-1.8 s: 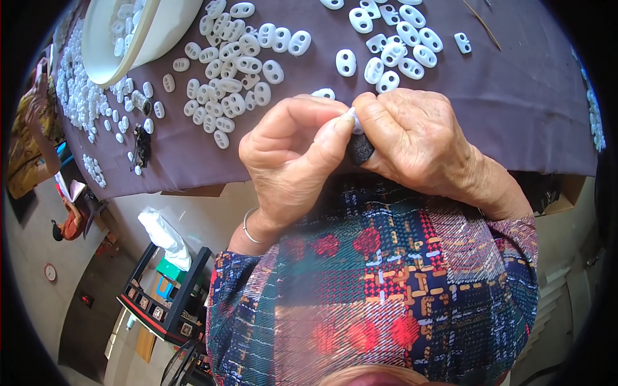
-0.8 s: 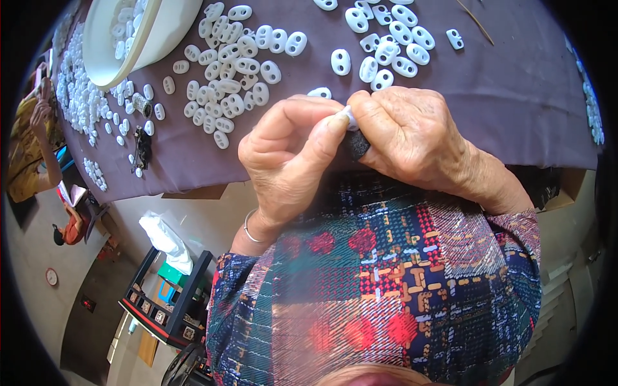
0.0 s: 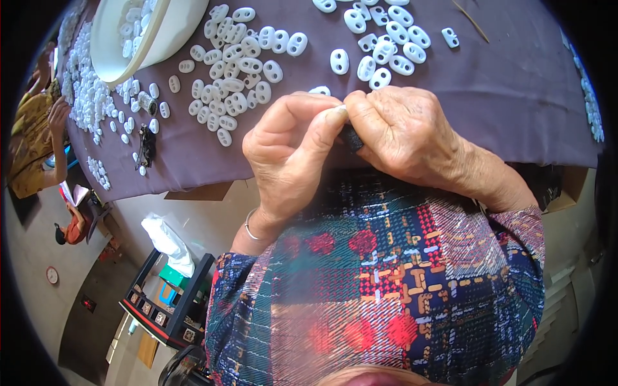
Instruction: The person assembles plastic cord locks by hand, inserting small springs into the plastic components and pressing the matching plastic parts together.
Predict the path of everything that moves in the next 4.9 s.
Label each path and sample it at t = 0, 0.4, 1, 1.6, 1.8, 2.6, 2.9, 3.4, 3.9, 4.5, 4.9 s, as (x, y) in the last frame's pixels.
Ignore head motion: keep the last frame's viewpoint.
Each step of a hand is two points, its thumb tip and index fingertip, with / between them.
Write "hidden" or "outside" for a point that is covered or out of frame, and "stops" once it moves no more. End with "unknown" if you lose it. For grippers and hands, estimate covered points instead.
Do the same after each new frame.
left hand: (339, 115)/(337, 110) (331, 105)/(332, 101) (321, 103)/(321, 97) (110, 11)/(101, 15) (205, 28)/(179, 25) (313, 21)/(300, 5) (339, 8)/outside outside outside outside (302, 86)/(301, 74)
right hand: (370, 133)/(353, 104) (357, 116)/(353, 92) (358, 118)/(351, 89) (380, 47)/(371, 16) (383, 36)/(372, 8) (439, 32)/(428, 6) (431, 19)/outside (430, 37)/(418, 10) (432, 41)/(418, 10) (429, 42)/(419, 18) (417, 110)/(397, 85)

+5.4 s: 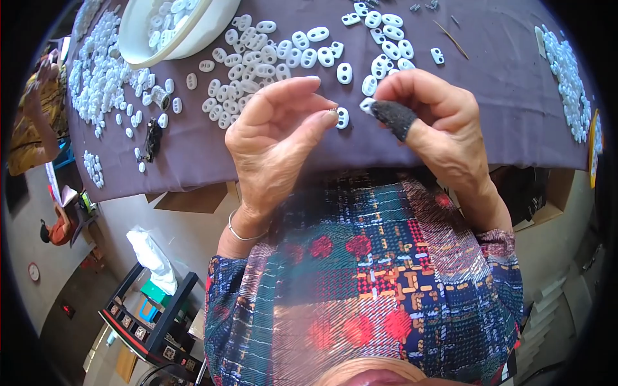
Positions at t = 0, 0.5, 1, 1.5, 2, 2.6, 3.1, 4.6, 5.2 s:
white oval cord lock housing: (310, 78) (310, 78) (310, 78) (310, 78) (310, 78) (310, 78) (310, 78) (310, 78) (332, 105)
white cord lock plunger: (368, 105) (357, 101) (355, 104) (353, 107) (351, 109) (350, 105) (359, 100) (382, 98) (377, 104)
small metal spring: (336, 109) (350, 109) (350, 109) (348, 112) (347, 113) (347, 110) (355, 106) (369, 103) (364, 108)
left hand: (329, 116)/(311, 82) (343, 118)/(325, 83) (342, 116)/(325, 87) (338, 120)/(322, 89) (340, 120)/(325, 93) (338, 118)/(324, 88) (347, 112)/(345, 107) (299, 104)/(296, 86) (326, 108)/(321, 98)
right hand: (387, 115)/(379, 101) (372, 103)/(365, 97) (371, 110)/(364, 101) (373, 112)/(362, 100) (379, 115)/(362, 105) (368, 107)/(358, 102) (376, 102)/(365, 99) (407, 113)/(388, 95) (393, 108)/(382, 101)

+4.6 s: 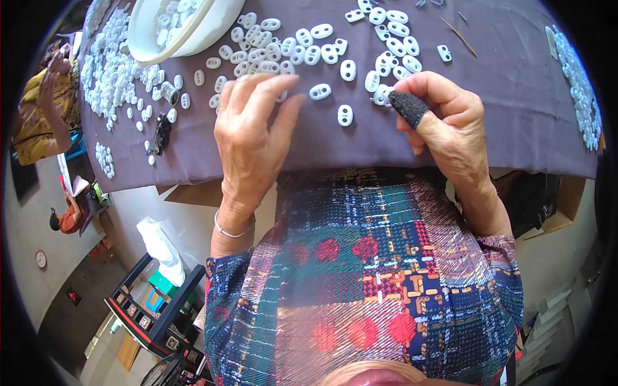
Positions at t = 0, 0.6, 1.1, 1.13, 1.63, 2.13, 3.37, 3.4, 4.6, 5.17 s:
white oval cord lock housing: (320, 92) (328, 103) (332, 111) (333, 111) (334, 113) (335, 113) (338, 113) (337, 113) (347, 115) (344, 119)
white cord lock plunger: (383, 96) (377, 101) (360, 102) (360, 102) (359, 103) (356, 106) (347, 112) (346, 112) (349, 116) (347, 121)
small metal spring: (370, 100) (364, 106) (350, 108) (350, 108) (348, 109) (347, 110) hidden hidden hidden hidden
left hand: (301, 102)/(297, 83) (326, 106)/(322, 96) (326, 111)/(328, 105) (326, 112)/(328, 105) (329, 114)/(327, 106) (330, 118)/(327, 106) (334, 118)/(331, 110) (334, 117)/(331, 109) (332, 117)/(336, 114) (333, 123)/(337, 121)
right hand: (409, 110)/(389, 93) (392, 105)/(383, 99) (378, 105)/(369, 98) (379, 105)/(368, 98) (378, 110)/(367, 101) (378, 111)/(363, 103) (373, 112)/(355, 110) (373, 111)/(355, 109) (357, 133)/(358, 100) (354, 137)/(362, 122)

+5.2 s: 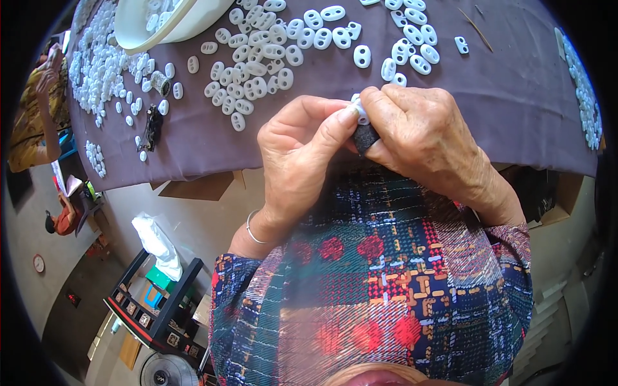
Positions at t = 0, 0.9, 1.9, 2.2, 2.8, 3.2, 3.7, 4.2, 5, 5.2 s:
white oval cord lock housing: (359, 110) (349, 104) (359, 107) (361, 105) (360, 106) (363, 99) (362, 98) (362, 100) (361, 96) (353, 104)
white cord lock plunger: (362, 112) (355, 107) (362, 109) (364, 106) (362, 108) (366, 100) (365, 99) (364, 101) (364, 95) (357, 103)
left hand: (348, 114)/(352, 111) (331, 104)/(340, 101) (350, 112)/(351, 108) (348, 106)/(351, 104) unknown
right hand: (368, 129)/(379, 113) (385, 115)/(378, 70) (375, 126)/(364, 86) (376, 125)/(364, 80) (381, 125)/(360, 82) (374, 117)/(359, 73) (372, 118)/(362, 76) (374, 118)/(359, 76) (365, 112)/(358, 64) (379, 114)/(370, 65)

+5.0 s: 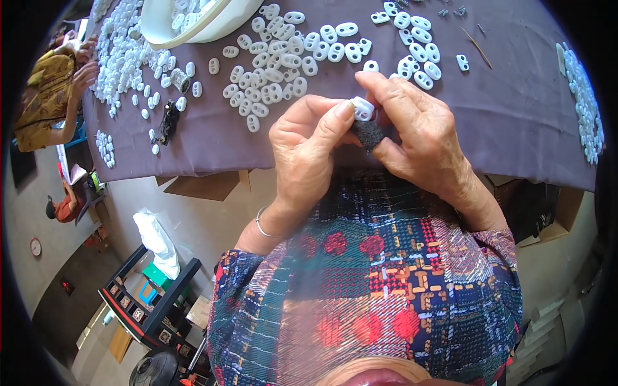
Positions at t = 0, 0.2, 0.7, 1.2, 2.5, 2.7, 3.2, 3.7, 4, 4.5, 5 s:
white cord lock plunger: (364, 46) (364, 46) (364, 46) (364, 46) (364, 46) (364, 46) (364, 46) (364, 46) (366, 47) (388, 105) (384, 110)
left hand: (341, 106)/(350, 111) (335, 112)/(343, 113) outside (301, 42)/(292, 28) (334, 138)/(328, 131) (337, 127)/(332, 123) (365, 121)/(364, 114) (364, 122)/(363, 116) (356, 116)/(352, 111) (339, 107)/(328, 98) (350, 114)/(338, 98)
right hand: (366, 123)/(361, 79) (378, 125)/(371, 81) (405, 100)/(401, 66) (408, 100)/(405, 70) (391, 129)/(369, 107) (406, 83)/(380, 53) (422, 63)/(404, 38) (414, 59)/(394, 35) (403, 56)/(378, 33) (408, 110)/(393, 89) (398, 113)/(389, 99)

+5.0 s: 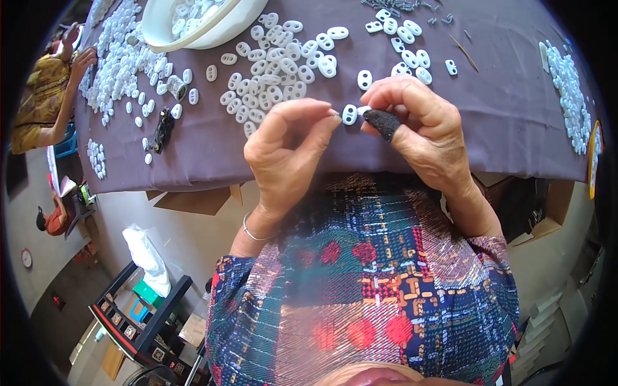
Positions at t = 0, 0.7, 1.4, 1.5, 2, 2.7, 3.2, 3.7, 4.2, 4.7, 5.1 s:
white cord lock plunger: (364, 112) (343, 117) (338, 115) (339, 114) (340, 114) (340, 112) (339, 114) (351, 108) (377, 91) (384, 92) (380, 96)
small metal spring: (339, 117) (338, 121) (335, 123) (341, 125) (338, 122) (334, 118) (337, 120) (345, 116) (363, 100) (368, 103) (362, 104)
white oval cord lock housing: (329, 66) (329, 66) (329, 66) (329, 66) (329, 66) (329, 66) (329, 66) (329, 66) (331, 86) (330, 86) (324, 100)
left hand: (333, 121)/(321, 106) (333, 127)/(323, 104) (329, 128)/(317, 101) (335, 129)/(319, 94) (327, 126)/(316, 99) (325, 132)/(308, 97) (334, 126)/(331, 122) (319, 117)/(298, 97) (326, 99)/(327, 81) (327, 98)/(316, 83) (322, 101)/(314, 85)
right hand: (380, 118)/(371, 104) (376, 126)/(360, 113) (369, 122)/(350, 112) (364, 119)/(351, 111) (366, 117)/(354, 112) (358, 115)/(349, 109) (361, 117)/(350, 113) (368, 113)/(359, 108) (390, 107)/(378, 92) stops

